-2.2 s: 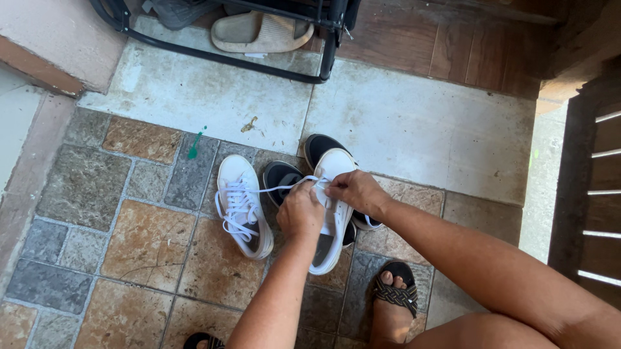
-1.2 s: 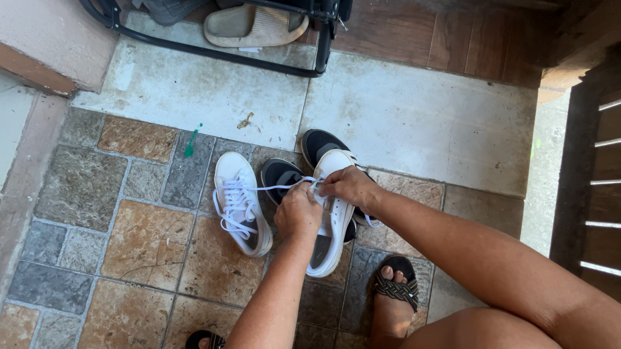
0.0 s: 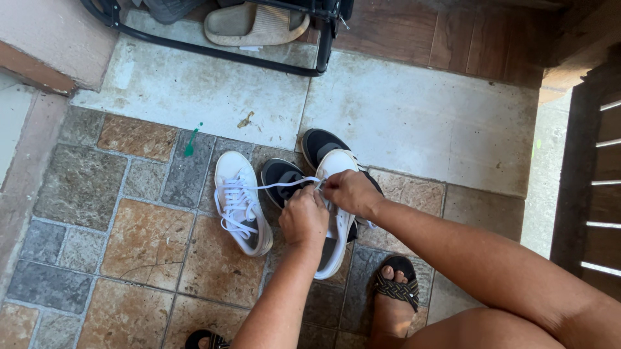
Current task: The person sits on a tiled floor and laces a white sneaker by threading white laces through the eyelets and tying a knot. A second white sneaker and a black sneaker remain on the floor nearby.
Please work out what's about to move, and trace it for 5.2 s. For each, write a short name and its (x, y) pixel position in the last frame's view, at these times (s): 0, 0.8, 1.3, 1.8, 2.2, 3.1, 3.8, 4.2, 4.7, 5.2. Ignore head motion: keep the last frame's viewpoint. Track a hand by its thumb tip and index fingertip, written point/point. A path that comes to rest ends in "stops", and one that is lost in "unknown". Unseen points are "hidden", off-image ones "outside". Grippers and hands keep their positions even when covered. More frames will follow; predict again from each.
white sneaker: (335, 214) (332, 213) (330, 214) (328, 213) (329, 213) (328, 214) (322, 213) stops
white shoelace: (310, 180) (310, 178) (291, 183) (303, 183) (316, 181) (317, 184) (308, 183) (305, 184) (295, 190) (297, 191)
left hand: (316, 192)/(313, 191) (322, 182)/(319, 182) (223, 174)/(226, 172) (272, 182)/(277, 178) (320, 187)/(314, 186) (313, 188)/(312, 180) (287, 189)/(285, 191) (287, 195)/(286, 196) (258, 213)/(260, 216) (271, 188)/(278, 175)
right hand: (325, 192)/(326, 192) (326, 191)/(327, 192) (328, 194)/(331, 202) (326, 190)/(327, 199) (327, 190)/(328, 200) (323, 189)/(327, 195) (324, 192)/(330, 187) (331, 205)/(333, 169) (335, 198)/(340, 173) (331, 205)/(333, 181)

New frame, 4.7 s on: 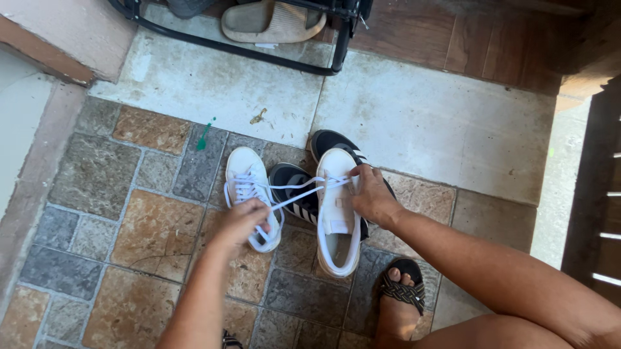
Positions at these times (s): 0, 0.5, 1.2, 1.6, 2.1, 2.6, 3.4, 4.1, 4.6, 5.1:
white shoelace: (306, 189) (308, 190) (309, 181) (295, 156) (421, 126) (504, 72) (353, 172) (337, 188) (317, 181) (316, 182)
left hand: (267, 211)/(270, 214) (282, 186)/(289, 173) (267, 164)/(265, 175) (282, 130)/(274, 145) (368, 96)/(386, 104) (434, 109)/(438, 121) (364, 151)/(361, 153) (332, 183)/(328, 188) (346, 192)/(340, 194) (343, 194)/(336, 194)
right hand: (346, 198)/(352, 173) (342, 206)/(345, 181) (343, 208)/(344, 181) (301, 187)/(300, 174) (526, 62)/(506, 90) outside (366, 155)/(361, 150) (345, 194)/(357, 191) (353, 194)/(352, 190) (354, 194)/(350, 190)

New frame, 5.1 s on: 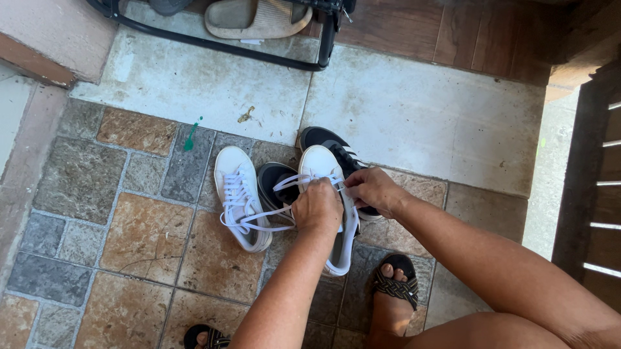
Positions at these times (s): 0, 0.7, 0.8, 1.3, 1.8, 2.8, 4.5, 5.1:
white shoelace: (307, 180) (306, 180) (306, 180) (306, 180) (306, 180) (384, 181) (408, 154) (354, 188)
left hand: (334, 193)/(328, 193) (333, 190)/(327, 191) (333, 190)/(327, 191) (333, 189)/(326, 191) (334, 189)/(328, 191) (325, 196)/(325, 189) (324, 200)/(296, 179) (332, 168)/(340, 168)
right hand: (346, 192)/(341, 188) (346, 191)/(342, 188) (346, 191)/(342, 188) (346, 191)/(342, 187) (346, 191)/(343, 187) (446, 165)/(456, 159) (571, 30)/(567, 27) (329, 159)/(327, 159)

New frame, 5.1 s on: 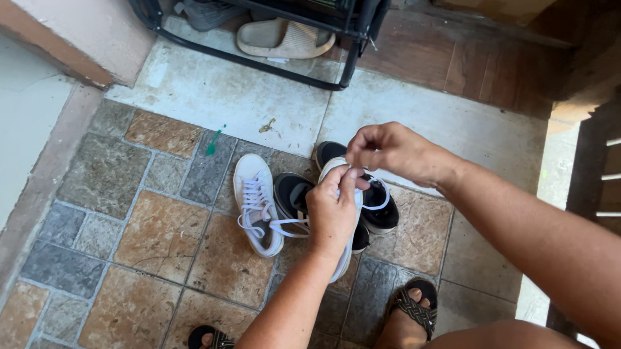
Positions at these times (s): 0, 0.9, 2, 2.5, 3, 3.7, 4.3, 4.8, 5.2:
white shoelace: (374, 189) (406, 169) (336, 192) (332, 195) (330, 200) (340, 206) (341, 206) (338, 199) (331, 200)
left hand: (354, 170)/(360, 171) (337, 194)/(324, 189) (324, 228)/(316, 197) (332, 212)/(323, 199) (332, 209)/(326, 199) (335, 208)/(329, 201) (337, 210)/(333, 200) (332, 196)/(329, 197) (310, 190)/(310, 193)
right hand: (352, 162)/(349, 162) (480, 62)/(476, 75) (345, 194)/(347, 197) (344, 201)/(340, 199) (343, 202)/(340, 199) (341, 204)/(341, 204) (339, 206)/(339, 206) (341, 201)/(346, 193) (338, 214)/(344, 195)

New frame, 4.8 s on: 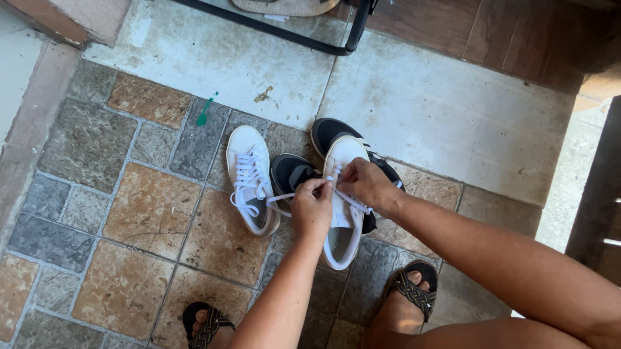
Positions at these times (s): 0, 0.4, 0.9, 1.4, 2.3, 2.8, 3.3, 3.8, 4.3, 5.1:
white sneaker: (343, 203) (342, 202) (344, 207) (344, 205) (342, 206) (344, 205) (345, 208) (354, 219) stops
white shoelace: (336, 186) (328, 186) (274, 188) (268, 191) (318, 190) (326, 187) (312, 177) (373, 157) (550, 79) (407, 151)
left hand: (330, 183)/(327, 184) (306, 175)/(306, 178) (152, 190)/(146, 187) (88, 209)/(82, 208) (304, 169)/(309, 164) (324, 186)/(319, 185) (289, 159)/(287, 163) (308, 56)/(307, 50) (499, 103)/(504, 128) (391, 148)/(396, 159)
right hand: (340, 188)/(345, 179) (335, 202)/(343, 182) (347, 218)/(341, 189) (351, 211)/(356, 171) (330, 187)/(322, 177) (328, 186)/(326, 180) (335, 202)/(323, 163) (418, 115)/(404, 126) outside (432, 152)/(422, 146)

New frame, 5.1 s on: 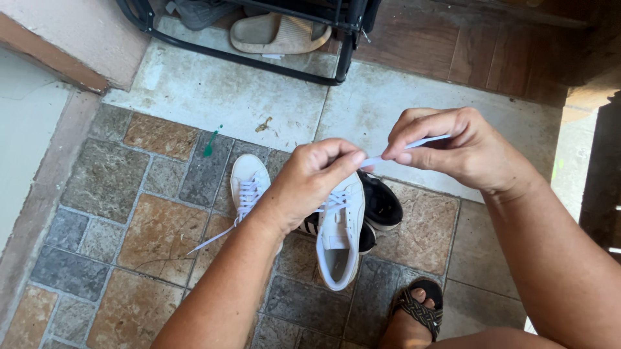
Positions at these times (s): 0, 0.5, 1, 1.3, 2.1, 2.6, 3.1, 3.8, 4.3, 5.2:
white sneaker: (340, 226) (340, 226) (340, 226) (340, 226) (337, 212) stops
white shoelace: (376, 161) (358, 170) (338, 196) (333, 203) (312, 202) (311, 202) (312, 202) stops
left hand: (361, 159)/(370, 168) (348, 174)/(356, 176) (336, 199)/(339, 195) (331, 206)/(332, 204) (341, 209)/(341, 211) (342, 208)/(341, 208) (344, 206)/(340, 208) (350, 201)/(348, 205) (349, 203)/(347, 202) (352, 208)/(350, 208)
right hand: (396, 160)/(387, 155) (368, 175)/(364, 169) (341, 202)/(343, 199) (338, 215)/(342, 203) (359, 213)/(356, 207) (359, 212)/(356, 206) (359, 212)/(356, 207) (354, 212)/(355, 209) (361, 212)/(358, 207) (362, 210)/(359, 206)

